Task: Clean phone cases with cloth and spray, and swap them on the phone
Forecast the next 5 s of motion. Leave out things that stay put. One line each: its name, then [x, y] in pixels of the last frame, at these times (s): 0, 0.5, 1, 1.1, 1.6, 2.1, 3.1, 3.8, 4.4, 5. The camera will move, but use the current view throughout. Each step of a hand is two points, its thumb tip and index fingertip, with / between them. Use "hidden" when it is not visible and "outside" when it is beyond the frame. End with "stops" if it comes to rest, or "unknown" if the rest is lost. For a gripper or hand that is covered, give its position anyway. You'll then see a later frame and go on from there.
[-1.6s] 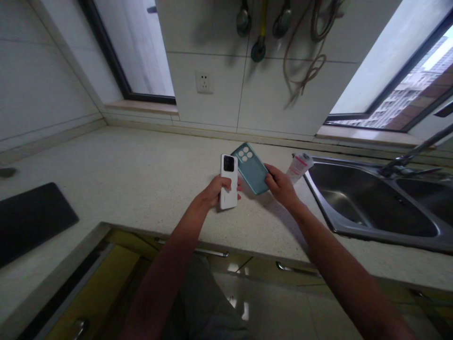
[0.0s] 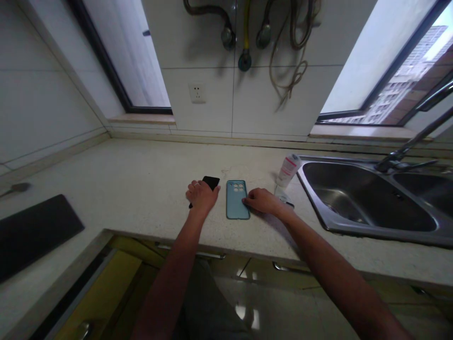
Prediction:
clear bottle with pink label: [288, 171] [288, 171] [287, 164] [282, 163] [259, 175] [264, 175] [300, 166] [303, 157] [271, 171] [281, 166]
small grey-white cloth: [285, 198] [285, 198] [285, 198] [285, 198] hidden hidden [279, 194] [254, 180] [251, 187] [251, 187]
left hand: [217, 186]/[202, 184] [226, 180]/[216, 171] [247, 192]/[248, 190] [248, 181]/[246, 175] [240, 173]/[245, 178] [243, 173]/[248, 172] [274, 188]/[270, 191] [251, 179]/[252, 173] [250, 183]/[253, 176] [249, 183]/[251, 176]
right hand: [244, 199]/[250, 206] [305, 153]/[315, 150] [286, 160]/[288, 162] [284, 158]/[284, 160] [265, 168]/[264, 171] [281, 169]/[278, 171] [315, 162]/[308, 162] [304, 152]/[306, 149] [268, 171]/[275, 164] [285, 163]/[282, 158]

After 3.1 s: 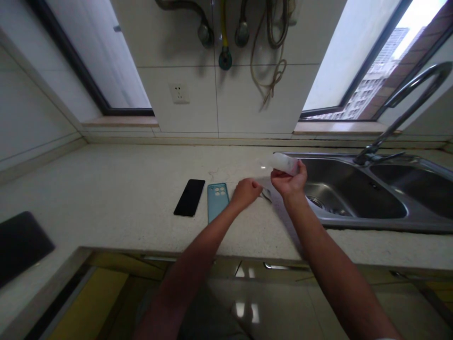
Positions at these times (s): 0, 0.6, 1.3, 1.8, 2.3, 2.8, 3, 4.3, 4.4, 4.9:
clear bottle with pink label: [285, 164] [285, 157] [256, 172] [265, 166] [275, 162] [270, 169] [271, 169] [259, 171] [257, 173] [272, 170]
small grey-white cloth: [265, 194] [240, 182] [238, 189] [238, 188] [233, 187] [232, 190] [231, 192] [230, 191] [229, 190] [224, 190]
left hand: [261, 187]/[258, 191] [238, 180]/[239, 174] [237, 185]/[240, 177] [236, 184]/[238, 177] [230, 179]/[233, 176] [235, 174]/[229, 176] [235, 174]/[228, 177] [234, 175]/[237, 180] [233, 175]/[236, 180] [225, 168]/[230, 171]
right hand: [299, 160]/[292, 160] [286, 152]/[288, 148] [253, 172]/[259, 165] [268, 164]/[266, 158] [287, 153]/[281, 152] [285, 155]/[279, 157] [283, 156]/[279, 158] [253, 168]/[255, 164] [250, 170]/[254, 165] [264, 161]/[270, 164]

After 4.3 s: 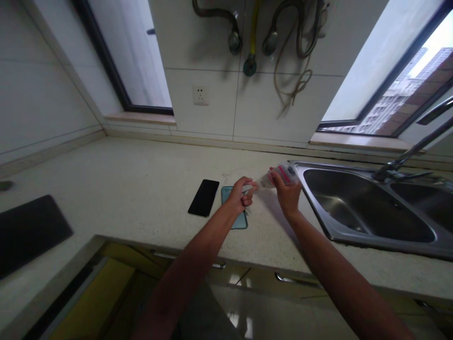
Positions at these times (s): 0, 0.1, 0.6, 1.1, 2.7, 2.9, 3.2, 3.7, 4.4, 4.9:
teal cartoon phone case: [236, 212] [236, 212] [236, 212] [236, 212] [241, 214] [244, 206] [245, 198] [246, 194] [248, 199] [249, 203]
clear bottle with pink label: [277, 177] [275, 178] [290, 177] stops
small grey-white cloth: [246, 194] [246, 192] [239, 192] [239, 186] hidden [255, 191] [255, 194] [258, 200] [258, 196] [247, 187]
left hand: [250, 179]/[253, 184] [250, 178]/[253, 184] [242, 171]/[246, 174] [240, 171]/[243, 171] [236, 189]/[238, 180] [241, 181]/[239, 177] [239, 175]/[235, 174] [239, 170]/[242, 176] [235, 172]/[254, 179] [239, 176]/[254, 182]
right hand: [271, 173]/[273, 169] [267, 175]/[272, 170] [283, 167]/[288, 171] [291, 169]/[300, 162] unknown

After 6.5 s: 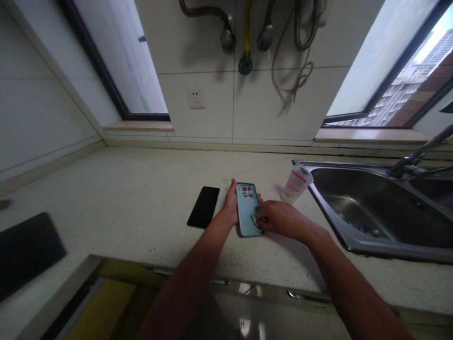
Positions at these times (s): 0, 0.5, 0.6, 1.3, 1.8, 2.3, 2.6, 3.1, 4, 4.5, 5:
teal cartoon phone case: [248, 209] [257, 220] [259, 222] [246, 208] [247, 209] [253, 218] [245, 206] [250, 210] [254, 215] [252, 218] [258, 218]
small grey-white cloth: [257, 221] [253, 193] [252, 197] [247, 228] [251, 224] [250, 201] [256, 200] [265, 199] [259, 197] [241, 207] [259, 186]
left hand: [235, 181]/[256, 188] [248, 186]/[261, 193] [247, 186]/[262, 193] [231, 183]/[252, 188] [237, 183]/[255, 187] [247, 184]/[253, 195] [234, 180]/[250, 188] [255, 186]/[255, 188] [236, 178]/[256, 184] [230, 178]/[255, 183] [239, 179]/[261, 184]
right hand: [263, 221]/[264, 226] [253, 191]/[250, 193] [251, 192]/[244, 193] [252, 237]/[248, 241] [251, 225]/[249, 224] [251, 196]/[246, 198] [243, 220]/[239, 223] [262, 187]/[263, 189] [252, 195]/[249, 194] [242, 209]/[236, 208] [259, 187]/[253, 186]

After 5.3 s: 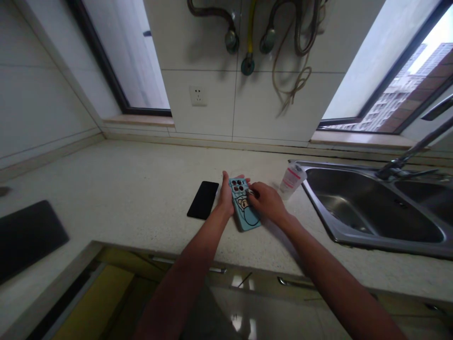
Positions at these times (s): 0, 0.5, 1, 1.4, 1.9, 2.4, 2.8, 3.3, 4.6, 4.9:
teal cartoon phone case: [244, 203] [243, 204] [238, 201] [242, 205] [247, 205] [238, 201] [242, 202] [238, 198] [258, 204] [258, 204]
small grey-white cloth: [253, 192] [239, 198] [251, 224] [258, 203] [261, 183] [253, 200] [244, 199] [240, 224] [269, 193] [262, 192]
left hand: [224, 173]/[244, 176] [229, 172]/[246, 176] [223, 173]/[240, 176] [229, 174]/[247, 177] [233, 174]/[251, 176] [220, 173]/[235, 175] [226, 172]/[242, 177] [227, 171]/[240, 174] [223, 181]/[225, 175] [214, 194]/[201, 187]
right hand: [250, 195]/[248, 195] [241, 200]/[235, 200] [255, 226]/[251, 230] [258, 205]/[255, 205] [255, 181]/[255, 183] [251, 204]/[252, 206] [242, 200]/[236, 198] [241, 227]/[233, 229] [266, 195]/[264, 192] [258, 193]/[255, 191]

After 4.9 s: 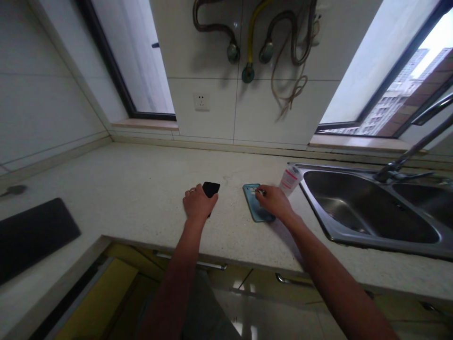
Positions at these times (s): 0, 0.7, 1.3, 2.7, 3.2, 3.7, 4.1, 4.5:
white smartphone with black screen: [208, 195] [223, 200] [238, 205] [234, 209] [240, 219] [232, 197] [223, 196] [228, 200]
small grey-white cloth: [261, 193] [253, 190] [235, 187] [240, 188] [231, 197] [227, 221] [235, 207] [239, 200]
right hand: [257, 193]/[254, 192] [249, 189]/[247, 187] [240, 196]/[237, 183] [245, 189]/[242, 179] [235, 202]/[225, 198] [230, 225]/[226, 224] [238, 217]/[235, 215] [240, 201]/[239, 200]

